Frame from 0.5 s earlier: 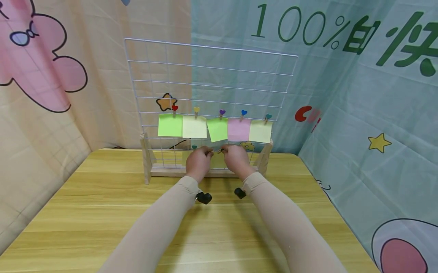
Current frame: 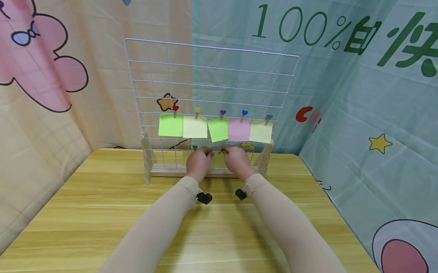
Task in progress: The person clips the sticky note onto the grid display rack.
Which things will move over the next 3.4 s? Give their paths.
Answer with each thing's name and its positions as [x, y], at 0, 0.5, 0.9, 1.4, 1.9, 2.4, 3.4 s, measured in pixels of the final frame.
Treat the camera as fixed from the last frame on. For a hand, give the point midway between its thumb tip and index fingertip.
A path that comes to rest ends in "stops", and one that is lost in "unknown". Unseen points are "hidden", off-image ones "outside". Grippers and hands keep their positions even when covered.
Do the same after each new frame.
left hand: [212, 152] [212, 152] [212, 152] [212, 152] [212, 152] [211, 152] [199, 163]

